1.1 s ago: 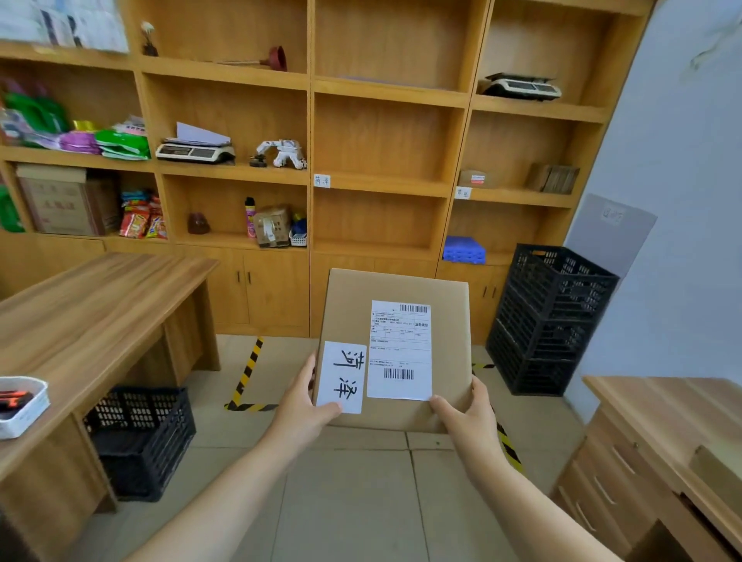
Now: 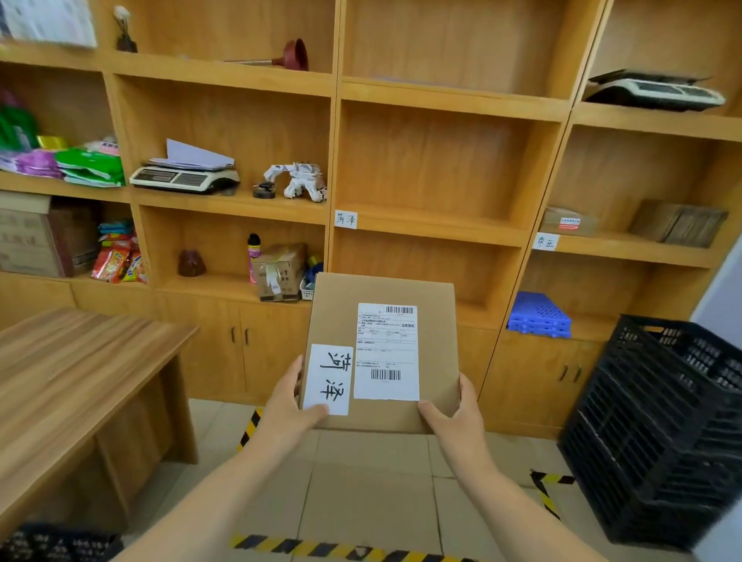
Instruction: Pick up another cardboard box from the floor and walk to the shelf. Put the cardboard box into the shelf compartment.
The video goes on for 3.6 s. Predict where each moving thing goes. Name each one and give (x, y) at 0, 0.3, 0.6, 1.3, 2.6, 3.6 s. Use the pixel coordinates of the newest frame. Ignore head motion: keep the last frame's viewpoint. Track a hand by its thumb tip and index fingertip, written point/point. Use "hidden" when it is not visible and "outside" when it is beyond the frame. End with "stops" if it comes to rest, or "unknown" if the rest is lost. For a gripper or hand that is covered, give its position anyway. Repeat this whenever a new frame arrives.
brown cardboard box with white labels: (381, 352) (383, 307) (391, 269) (388, 224) (366, 190) (361, 187)
left hand: (329, 409)/(304, 354) (345, 344)/(330, 307) (364, 295)/(352, 267) (368, 248)/(360, 223) (347, 206)/(354, 190) (346, 201)/(355, 181)
right hand: (419, 401)/(454, 368) (411, 343)/(440, 322) (414, 295)/(435, 281) (404, 246)/(422, 234) (379, 201)/(382, 191) (375, 207)/(380, 184)

